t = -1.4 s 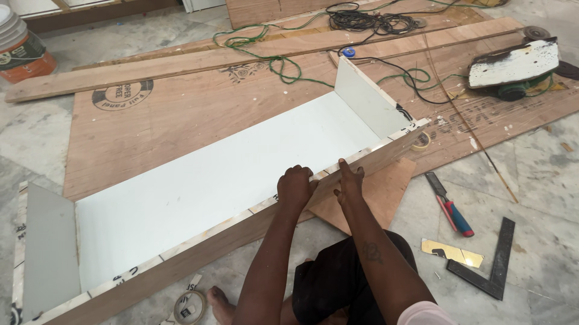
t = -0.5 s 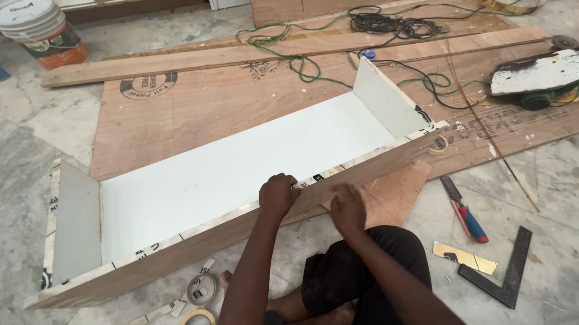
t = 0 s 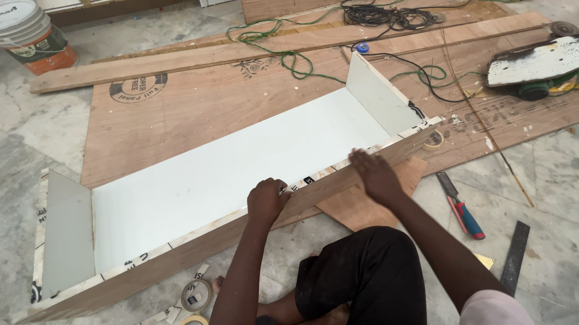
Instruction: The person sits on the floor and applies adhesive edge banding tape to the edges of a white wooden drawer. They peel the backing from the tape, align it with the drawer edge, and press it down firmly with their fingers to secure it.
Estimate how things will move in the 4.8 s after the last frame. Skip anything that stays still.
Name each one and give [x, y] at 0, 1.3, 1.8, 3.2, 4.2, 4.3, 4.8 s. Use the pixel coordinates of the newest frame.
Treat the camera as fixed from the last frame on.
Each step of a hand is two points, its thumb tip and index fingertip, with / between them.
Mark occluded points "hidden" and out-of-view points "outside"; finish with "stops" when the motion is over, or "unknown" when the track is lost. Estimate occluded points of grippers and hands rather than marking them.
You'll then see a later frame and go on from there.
left hand: [291, 195]/[283, 189] [292, 196]/[283, 191] [293, 194]/[282, 191] [246, 216]/[238, 209] [212, 234]/[207, 226] stops
right hand: [371, 175]/[351, 155] [306, 201]/[303, 197] [358, 168]/[359, 153] [288, 211]/[268, 196] [548, 85]/outside [574, 84]/outside outside

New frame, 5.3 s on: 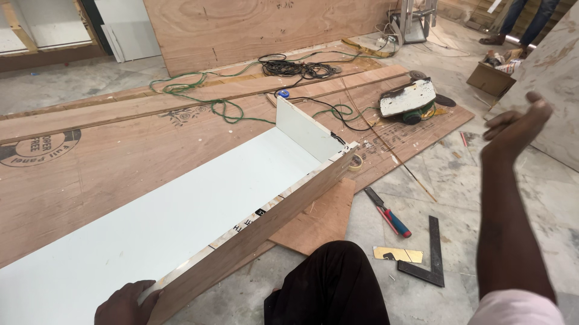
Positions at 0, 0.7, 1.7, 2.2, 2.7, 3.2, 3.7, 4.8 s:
left hand: [160, 295]/[149, 287] [160, 294]/[150, 287] [169, 289]/[152, 276] [195, 275]/[181, 263] [179, 275]/[171, 269] [129, 312]/[117, 307] outside/[91, 324] outside
right hand: [544, 107]/[526, 97] outside/[551, 11] [560, 30]/[538, 46] [513, 35]/[522, 25] [250, 243]/[238, 221] [186, 292]/[162, 274] [230, 255]/[207, 242] outside

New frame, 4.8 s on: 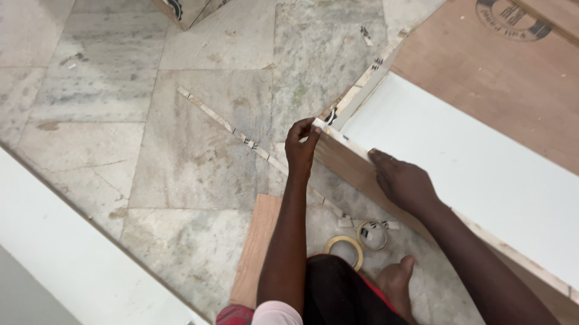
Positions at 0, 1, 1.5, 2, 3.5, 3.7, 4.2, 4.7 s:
left hand: [319, 131]/[313, 121] [332, 147]/[326, 136] [341, 149]/[335, 141] [345, 146]/[342, 139] [339, 141]/[337, 137] [336, 144]/[335, 137] [333, 144]/[339, 133] [345, 141]/[337, 134]
right hand: [380, 176]/[373, 153] [354, 150]/[348, 137] [370, 166]/[366, 149] [379, 166]/[379, 148] [371, 156]/[370, 141] [371, 157]/[369, 141] [369, 157]/[368, 141] [364, 153]/[362, 137]

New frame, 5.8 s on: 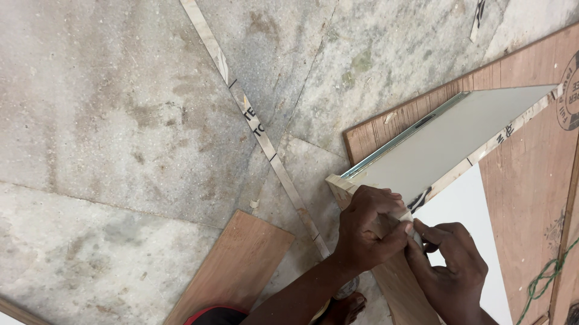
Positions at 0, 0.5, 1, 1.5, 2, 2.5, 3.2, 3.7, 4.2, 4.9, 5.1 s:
thick yellow masking tape roll: [320, 311] [320, 311] [320, 311] [320, 311] [320, 311] [320, 311] [320, 311] [320, 311] [320, 311] [297, 287] [319, 310]
left hand: [406, 225]/[398, 213] [406, 224]/[395, 212] [395, 215]/[388, 208] [379, 184]/[372, 176] [387, 178]/[369, 163] [407, 226]/[364, 188] outside outside [332, 280]/[337, 274] [306, 269]/[313, 257] [319, 292]/[328, 281]
right hand: [407, 237]/[420, 225] [406, 241]/[428, 211] [397, 238]/[402, 207] [390, 198]/[387, 191] [399, 212]/[396, 208] [412, 260]/[412, 257] outside outside outside outside outside

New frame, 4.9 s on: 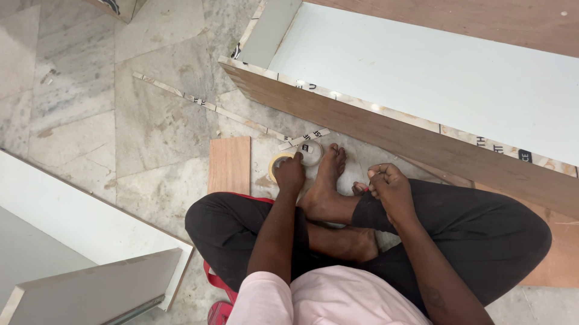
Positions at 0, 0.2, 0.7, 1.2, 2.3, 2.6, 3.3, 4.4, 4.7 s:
thin cream masking tape roll: [309, 153] [309, 145] [338, 146] [338, 150] [327, 146] [327, 144] [326, 147] [328, 139] [332, 155]
thick yellow masking tape roll: [280, 167] [280, 157] [258, 153] [227, 165] stops
left hand: [303, 166]/[301, 154] [302, 163]/[301, 152] [270, 170]/[266, 140] [261, 143]/[258, 142] [286, 143]/[286, 136] [305, 149]/[302, 145] [301, 159]/[299, 157] [307, 150]/[302, 146] [310, 155]/[307, 153]
right hand: [370, 173]/[369, 172] [353, 178]/[358, 166] [335, 170]/[338, 157] [335, 177]/[336, 168] [321, 175]/[327, 159] [320, 171]/[324, 155] [318, 173]/[319, 142] [334, 167]/[319, 143] [326, 165]/[320, 147]

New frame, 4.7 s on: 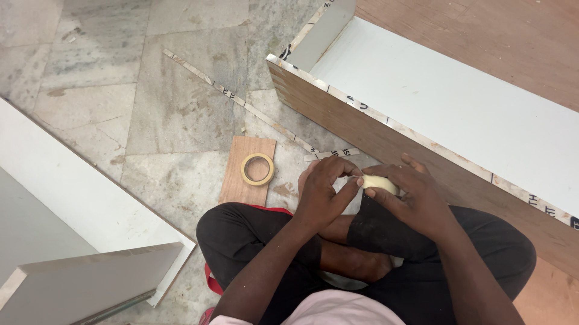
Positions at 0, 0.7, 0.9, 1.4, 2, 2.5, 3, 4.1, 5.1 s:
thin cream masking tape roll: [380, 186] [368, 205] [366, 210] [392, 163] [368, 171] [358, 176] [362, 184] [357, 189] [363, 182]
left hand: [359, 181]/[356, 179] [360, 192]/[356, 189] [364, 194]/[359, 191] [339, 176]/[346, 170] [346, 181]/[349, 173] [341, 180]/[340, 174] [339, 188]/[353, 175] [346, 190]/[345, 176] [340, 185]/[340, 183]
right hand: [370, 194]/[367, 173] [365, 188]/[363, 188] [369, 183]/[365, 188] [380, 167]/[411, 135] [358, 176]/[370, 151] [352, 173]/[366, 156] [357, 174]/[366, 156] [356, 179]/[359, 164] [350, 189]/[360, 171]

